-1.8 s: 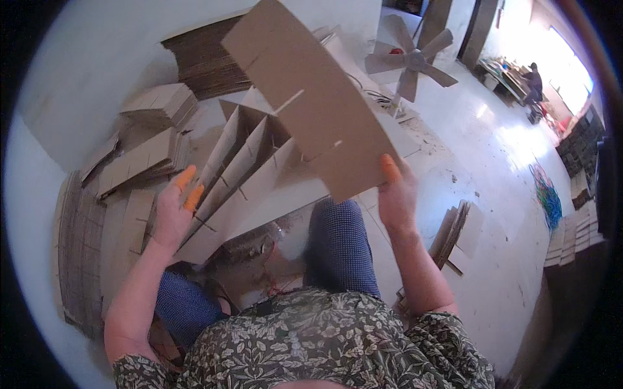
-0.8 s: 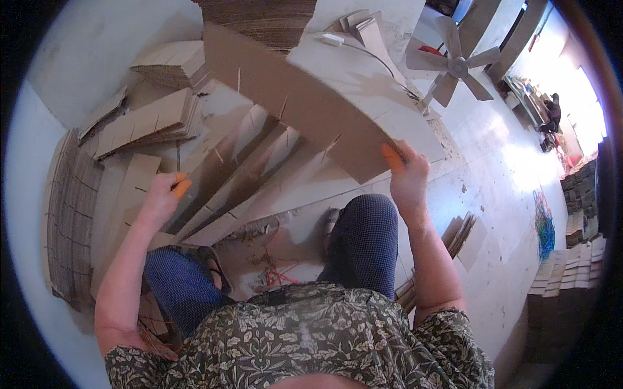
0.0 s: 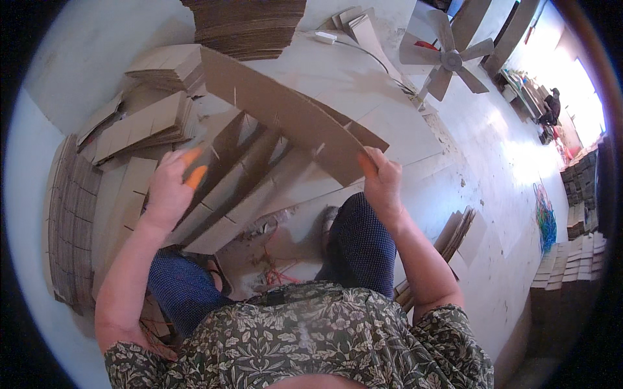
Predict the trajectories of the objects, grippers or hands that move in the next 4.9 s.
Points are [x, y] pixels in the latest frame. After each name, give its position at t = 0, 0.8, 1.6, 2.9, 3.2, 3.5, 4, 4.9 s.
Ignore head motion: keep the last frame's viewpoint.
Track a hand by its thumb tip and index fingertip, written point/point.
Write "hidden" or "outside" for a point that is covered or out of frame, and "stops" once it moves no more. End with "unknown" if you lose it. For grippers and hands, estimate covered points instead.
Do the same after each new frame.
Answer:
cardboard divider grid: [258, 170] [278, 167] [274, 164] [265, 153] [265, 153] [265, 153] [265, 153] [273, 155]
short slotted cardboard strip: [287, 112] [295, 132] [294, 131] [286, 113] stops
short slotted cardboard strip: [141, 126] [141, 126] [141, 126] [135, 134] [134, 124] [238, 113] [276, 126] [271, 151]
left hand: [205, 168]/[201, 152] [262, 155]/[253, 154] [228, 144]/[218, 149] [165, 126]/[162, 122] [157, 111]/[153, 107] [265, 164]/[274, 146] [192, 108]/[190, 103] [216, 153]/[218, 139]
right hand: [361, 157]/[359, 150] [359, 175]/[359, 174] [366, 171]/[368, 171] [370, 148]/[372, 133] [355, 135]/[358, 117] [321, 111]/[307, 112] [365, 162]/[364, 156] [350, 185]/[325, 154]

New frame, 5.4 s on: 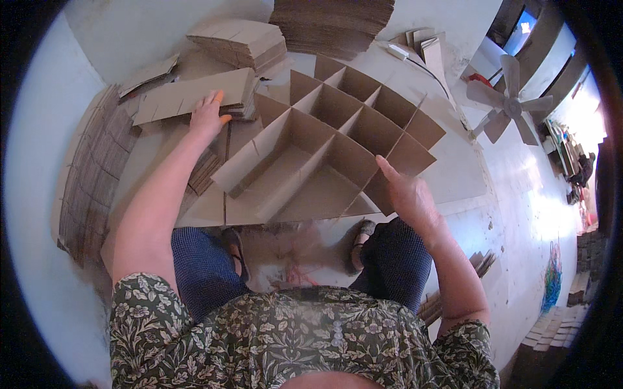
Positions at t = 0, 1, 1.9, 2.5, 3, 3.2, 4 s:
cardboard divider grid: [331, 141] [331, 141] [331, 141] [333, 142] [340, 143] [340, 143] [550, 251]
short slotted cardboard strip: [192, 95] [321, 120] [317, 154] [306, 161] [295, 166] [295, 166] hidden
left hand: [226, 109]/[220, 96] [290, 136]/[288, 108] [246, 119]/[245, 115] [287, 179]/[283, 167] [239, 156]/[215, 135] [250, 153]/[241, 137] [300, 232]/[305, 229]
right hand: [397, 188]/[382, 156] [406, 154]/[399, 147] [385, 217]/[385, 206] [381, 224]/[365, 193] [390, 196]/[409, 162] [388, 172]/[407, 158] [511, 298]/[532, 282]

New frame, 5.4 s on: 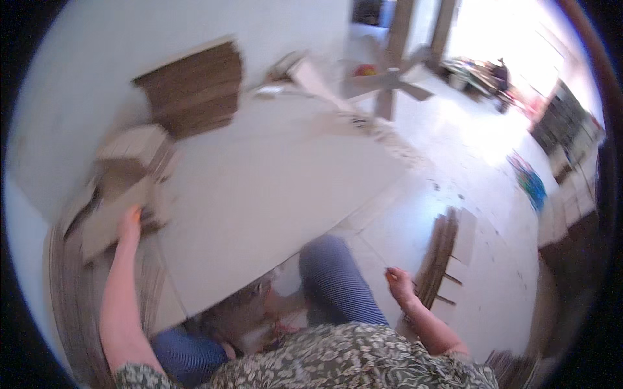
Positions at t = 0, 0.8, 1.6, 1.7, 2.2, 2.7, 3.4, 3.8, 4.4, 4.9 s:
short slotted cardboard strip: [115, 219] [217, 243] [210, 246] [203, 245] [190, 247] [203, 257] [192, 249] [197, 248] [213, 250] [227, 252]
long slotted cardboard strip: [144, 311] [144, 311] [137, 327] [136, 324] [212, 352] [218, 349] [226, 329] [228, 328] [240, 329] [246, 328]
long slotted cardboard strip: hidden hidden hidden hidden [126, 339] [126, 339] [145, 333] [192, 341] [205, 339] [203, 328]
left hand: [138, 212]/[137, 207] [206, 308]/[186, 286] [135, 291]/[138, 294] [137, 286]/[139, 287] [222, 292]/[221, 279] [219, 285]/[221, 272] [145, 276]/[139, 280] [193, 265]/[189, 268] [201, 266]/[203, 267] [170, 259]/[156, 254]
right hand: [388, 276]/[386, 274] [290, 271]/[284, 268] [290, 273]/[293, 271] [286, 272]/[286, 269] [265, 259]/[271, 260] [278, 269]/[279, 267] [273, 267]/[271, 265] [274, 269]/[275, 267] [296, 269]/[298, 269] [298, 271]/[298, 264]

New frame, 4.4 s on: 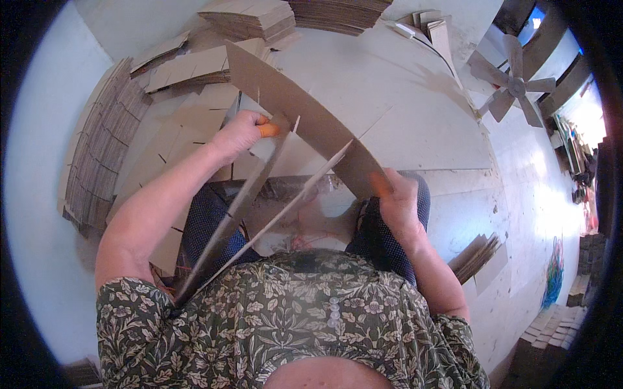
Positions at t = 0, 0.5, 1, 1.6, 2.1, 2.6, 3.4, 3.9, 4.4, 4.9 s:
short slotted cardboard strip: [307, 115] [313, 127] [298, 117] [302, 111] [338, 111] [352, 93] [417, 104] stops
long slotted cardboard strip: [289, 204] [289, 209] [276, 210] [296, 215] [301, 216] [328, 185] [321, 182] [321, 183] [315, 175] [340, 184]
long slotted cardboard strip: [243, 199] [254, 183] [248, 184] [259, 193] [275, 193] [311, 161] [315, 152] [306, 156] [295, 149] [308, 156]
long slotted cardboard strip: [165, 156] [165, 156] [186, 176] [224, 195] [243, 171] [289, 143] [297, 137] [282, 144] [268, 136] [265, 136]
short slotted cardboard strip: [195, 66] [195, 66] [195, 66] [195, 66] [195, 66] [179, 81] [214, 56] [373, 63] [370, 86] [383, 98]
left hand: [278, 130]/[276, 134] [246, 113]/[231, 104] [210, 124]/[207, 127] [253, 118]/[252, 122] [253, 95]/[253, 98] [218, 87]/[214, 74] [254, 68]/[260, 58] [281, 141]/[284, 128] [251, 135]/[257, 127] [247, 131]/[251, 123]
right hand: [375, 176]/[375, 176] [370, 181]/[374, 174] [329, 130]/[324, 108] [358, 148]/[348, 123] [384, 129]/[375, 117] [386, 101]/[378, 87] [368, 100]/[356, 99] [445, 131]/[443, 124] [435, 153]/[434, 152] [440, 158]/[439, 153]

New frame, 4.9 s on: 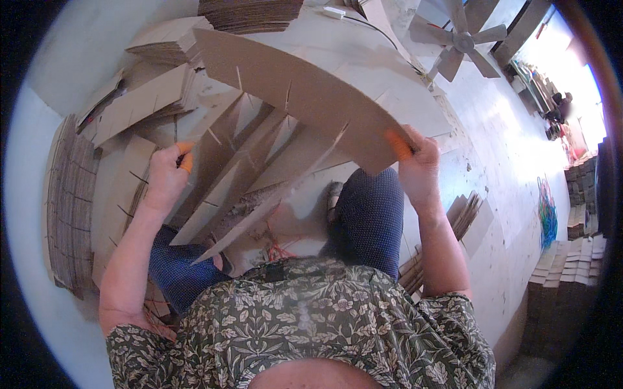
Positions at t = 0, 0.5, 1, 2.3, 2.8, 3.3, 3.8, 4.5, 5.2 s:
long slotted cardboard strip: [238, 175] [238, 175] [238, 175] [258, 165] [226, 160] stops
long slotted cardboard strip: [209, 156] [210, 155] [230, 130] [230, 130] [218, 146] [179, 151] stops
short slotted cardboard strip: [302, 92] [302, 113] [300, 111] [309, 97] [303, 105] [259, 109] [257, 92] stops
short slotted cardboard strip: [141, 104] [141, 104] [141, 104] [141, 104] [141, 104] [128, 110] [131, 111] [233, 71] [253, 133]
left hand: [190, 155]/[193, 146] [189, 157]/[191, 147] [226, 142]/[221, 128] [276, 127]/[266, 124] [238, 103]/[228, 103] [166, 120]/[158, 108] [162, 103]/[159, 102] [185, 73]/[162, 59] [186, 121]/[180, 114]
right hand: [388, 137]/[386, 132] [388, 157]/[385, 148] [363, 149]/[360, 142] [369, 155]/[353, 123] [374, 157]/[357, 125] [343, 138]/[321, 116] [343, 113]/[338, 91] [361, 96]/[353, 88] [341, 159]/[336, 140]

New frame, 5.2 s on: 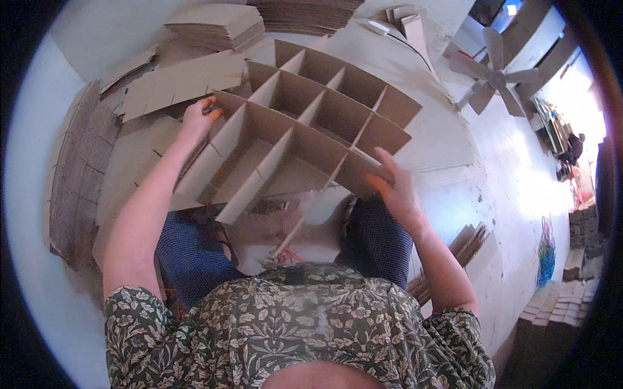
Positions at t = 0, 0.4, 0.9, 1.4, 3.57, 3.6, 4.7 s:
long slotted cardboard strip: [273, 160] [273, 160] [273, 160] [273, 160] [273, 160] [273, 160] [311, 121]
short slotted cardboard strip: [295, 134] [297, 125] [307, 125] stops
short slotted cardboard strip: [180, 83] [174, 83] [181, 75] [293, 109] [293, 137] stops
left hand: [219, 108]/[214, 99] [211, 92]/[206, 69] [219, 55]/[224, 49] [212, 84]/[185, 59] [293, 199]/[285, 183] [290, 197]/[282, 180] [281, 152]/[285, 133]
right hand: [372, 175]/[371, 156] [378, 162]/[372, 147] [374, 139]/[376, 120] [390, 144]/[384, 134] [362, 191]/[369, 163] [363, 190]/[373, 158] [363, 198]/[351, 156]

